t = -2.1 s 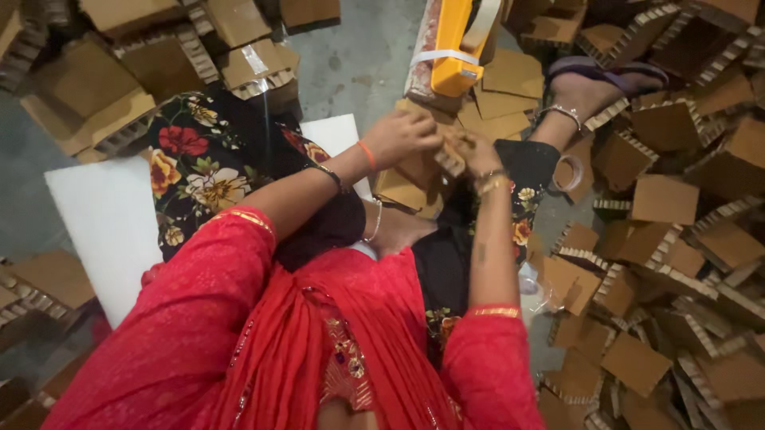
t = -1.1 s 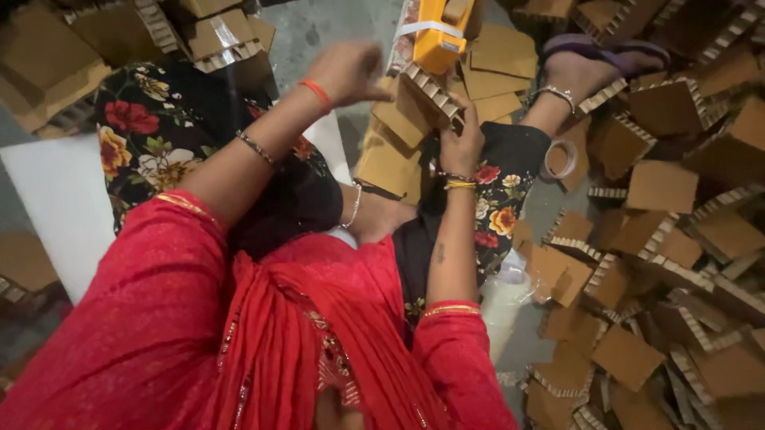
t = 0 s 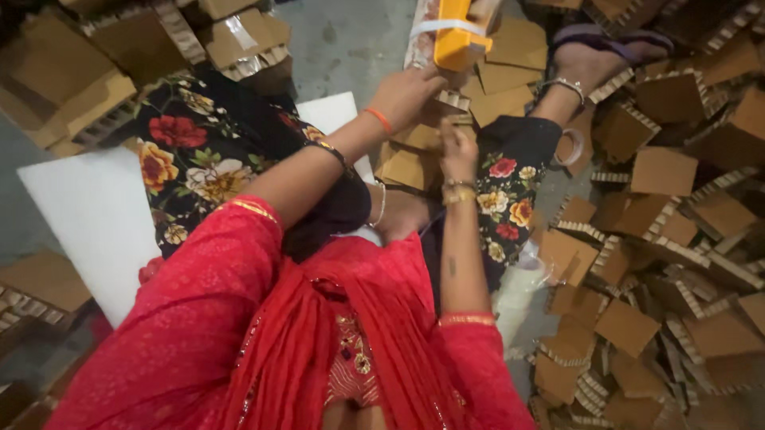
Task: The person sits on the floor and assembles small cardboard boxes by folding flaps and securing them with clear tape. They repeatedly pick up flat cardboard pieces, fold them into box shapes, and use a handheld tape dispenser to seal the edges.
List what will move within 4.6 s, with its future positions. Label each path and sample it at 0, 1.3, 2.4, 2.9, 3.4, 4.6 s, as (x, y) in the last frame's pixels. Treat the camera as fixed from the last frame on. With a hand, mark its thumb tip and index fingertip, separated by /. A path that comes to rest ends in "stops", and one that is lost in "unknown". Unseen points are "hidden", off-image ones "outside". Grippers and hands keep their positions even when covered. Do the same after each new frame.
honeycomb cardboard corner box: (430, 122) (442, 115) (440, 107) (439, 106) (444, 105) hidden
right hand: (447, 120)/(441, 132) (468, 97)/(476, 75) (482, 78)/(471, 91) (437, 116)/(438, 124) (465, 64)/(461, 64) (580, 94)/(598, 86)

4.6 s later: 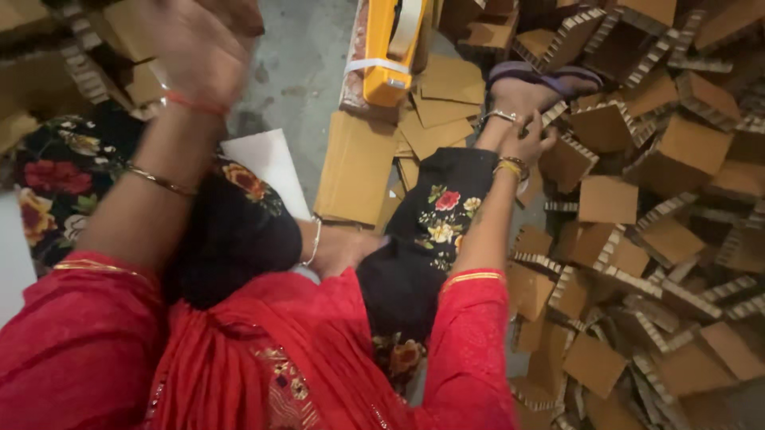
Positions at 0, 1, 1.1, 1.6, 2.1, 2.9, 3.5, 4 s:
honeycomb cardboard corner box: (550, 119) hidden hidden (475, 155) (352, 194) (359, 175) (353, 182) (351, 180)
thin tape roll: hidden hidden hidden (531, 101) (514, 120) stops
flat brown cardboard sheet: hidden hidden hidden hidden hidden hidden (434, 130) (490, 148)
right hand: (525, 119)/(540, 112) (530, 117)/(539, 121) (531, 126)/(550, 133) (503, 175)/(533, 160) (388, 187)/(383, 171) (376, 195)/(391, 145) (417, 152)/(418, 142) (451, 187)/(475, 170)

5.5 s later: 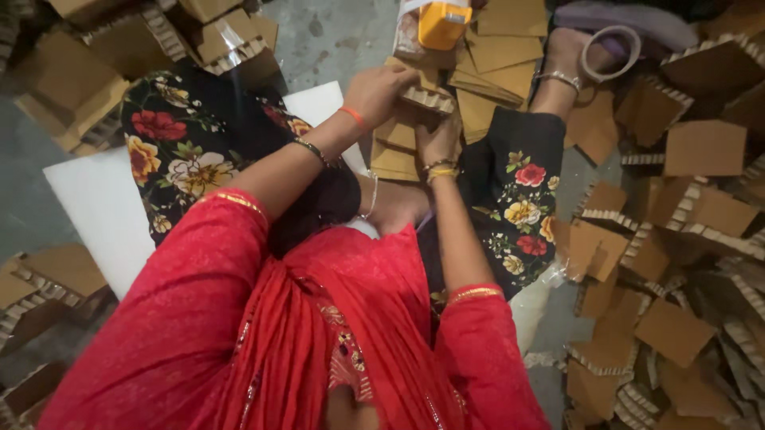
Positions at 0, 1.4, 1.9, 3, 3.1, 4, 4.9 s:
left hand: (406, 95)/(415, 86) (407, 84)/(417, 79) (411, 112)/(423, 104) (398, 88)/(407, 77) (396, 89)/(407, 79) (394, 84)/(406, 70) (400, 83)/(412, 68)
right hand: (426, 122)/(443, 97) (448, 46)/(450, 48) (462, 96)/(462, 92) (419, 104)/(432, 84) (445, 75)/(447, 61) (489, 37)/(476, 47) outside

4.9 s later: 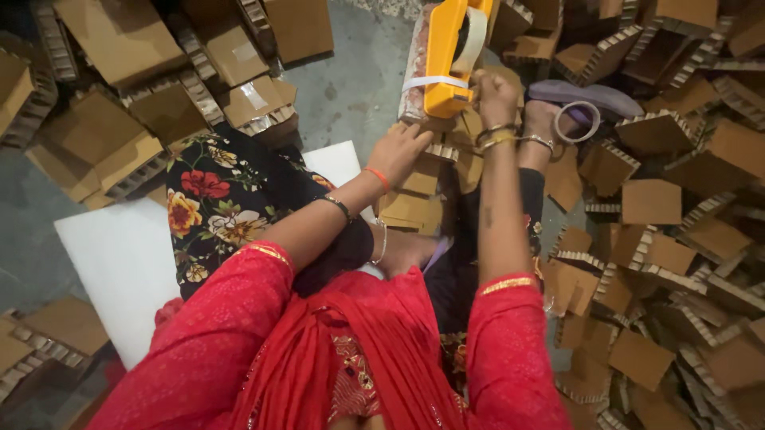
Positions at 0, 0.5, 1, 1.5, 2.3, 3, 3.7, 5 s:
honeycomb cardboard corner box: (427, 165) (424, 163) (419, 163) (420, 166) (427, 169) (430, 157) (423, 154) (421, 187)
left hand: (414, 150)/(425, 138) (411, 153)/(424, 137) (409, 148)/(420, 137) (414, 152)/(422, 144) (417, 163)/(432, 154) (424, 154)/(445, 133) (411, 143)/(423, 117) (419, 188)/(429, 177)
right hand: (483, 71)/(478, 84) (474, 135)/(467, 148) (430, 195)/(426, 198) (429, 175)/(446, 168) (438, 145)/(438, 145) (432, 160)/(447, 139) (453, 93)/(450, 108) (434, 167)/(431, 160)

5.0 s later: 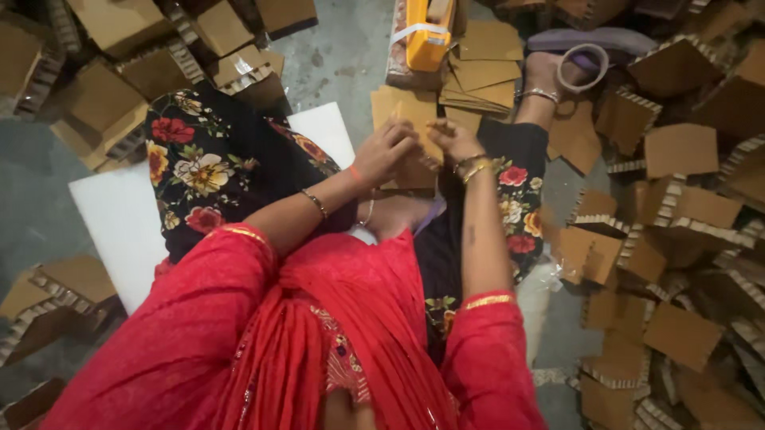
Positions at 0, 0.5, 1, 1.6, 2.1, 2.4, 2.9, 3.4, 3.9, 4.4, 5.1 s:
honeycomb cardboard corner box: (415, 153) (335, 32) hidden hidden hidden hidden hidden hidden hidden hidden hidden
honeycomb cardboard corner box: hidden hidden hidden outside (450, 87) (380, 127) (414, 169) (418, 178) (420, 184) (419, 147) (420, 139)
flat brown cardboard sheets: hidden hidden hidden hidden hidden hidden hidden hidden (495, 77) (495, 77) (516, 61)
left hand: (407, 152)/(416, 138) (299, 24)/(295, 3) (395, 243)/(441, 237) (396, 201)/(434, 188) (403, 331)/(467, 320) outside/(455, 425) (454, 343)/(456, 340) (390, 127)/(395, 110) (435, 189)/(441, 162) (416, 127)/(424, 124) (418, 118)/(431, 110)
right hand: (431, 132)/(429, 125) (458, 106)/(454, 108) (501, 24)/(503, 29) outside (436, 127)/(448, 114) (380, 142)/(394, 128) (434, 157)/(435, 140) (438, 167)/(432, 151) (426, 178)/(438, 129) (493, 79)/(510, 67) (553, 63)/(579, 59)

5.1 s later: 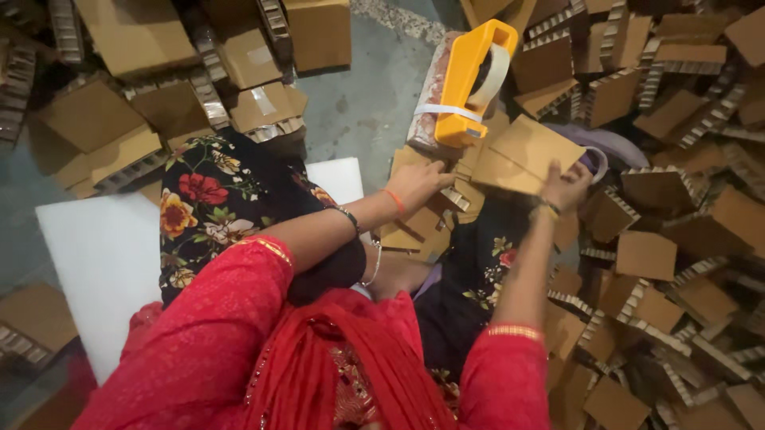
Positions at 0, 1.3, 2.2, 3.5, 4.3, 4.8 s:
honeycomb cardboard corner box: (433, 205) (429, 204) hidden (416, 163) (379, 210) (396, 220)
flat brown cardboard sheets: (526, 158) (544, 200) (468, 387) (522, 201) hidden hidden
right hand: (549, 163)/(570, 165) (523, 220)/(547, 214) (505, 391)/(500, 380) (540, 201)/(546, 191) unknown

